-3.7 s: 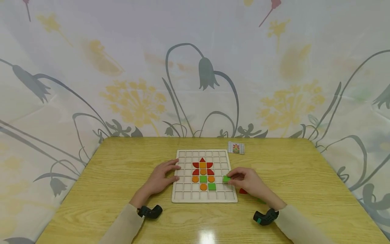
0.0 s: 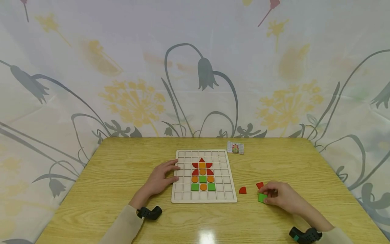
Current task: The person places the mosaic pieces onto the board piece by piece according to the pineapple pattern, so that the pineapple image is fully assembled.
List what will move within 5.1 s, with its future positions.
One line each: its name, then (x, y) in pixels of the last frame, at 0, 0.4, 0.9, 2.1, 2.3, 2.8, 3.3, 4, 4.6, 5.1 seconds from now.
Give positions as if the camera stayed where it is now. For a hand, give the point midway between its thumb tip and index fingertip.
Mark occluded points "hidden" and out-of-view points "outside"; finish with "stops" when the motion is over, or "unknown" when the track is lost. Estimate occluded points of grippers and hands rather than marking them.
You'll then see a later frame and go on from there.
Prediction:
green square mosaic piece: (263, 198) (262, 197) (243, 191) (205, 196) stops
right hand: (261, 196) (261, 194) (245, 190) (209, 197) (207, 197) (207, 196) (208, 195) (239, 184) (241, 189) (242, 188)

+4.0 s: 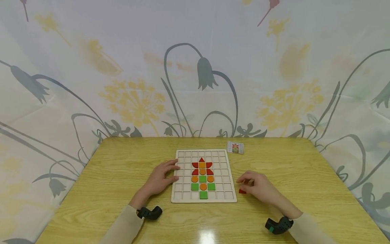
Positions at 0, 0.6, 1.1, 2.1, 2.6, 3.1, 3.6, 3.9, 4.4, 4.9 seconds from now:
red quarter-circle mosaic piece: (243, 191) (242, 191) (243, 189) (223, 188) (212, 194) stops
right hand: (239, 184) (241, 189) (242, 188) (223, 187) (213, 194) (212, 192) (212, 191) (216, 185) (246, 176) (257, 182)

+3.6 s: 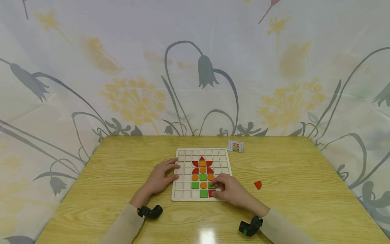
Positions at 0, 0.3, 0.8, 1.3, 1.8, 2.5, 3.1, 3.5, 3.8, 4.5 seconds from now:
red quarter-circle mosaic piece: (258, 184) (258, 184) (258, 185) (258, 185) (259, 183) (241, 182) (208, 184) (197, 189) (196, 193) (195, 193)
right hand: (212, 189) (216, 184) (246, 175) (257, 181) (258, 182) (242, 182) (208, 183) (197, 187) (196, 190) (196, 191)

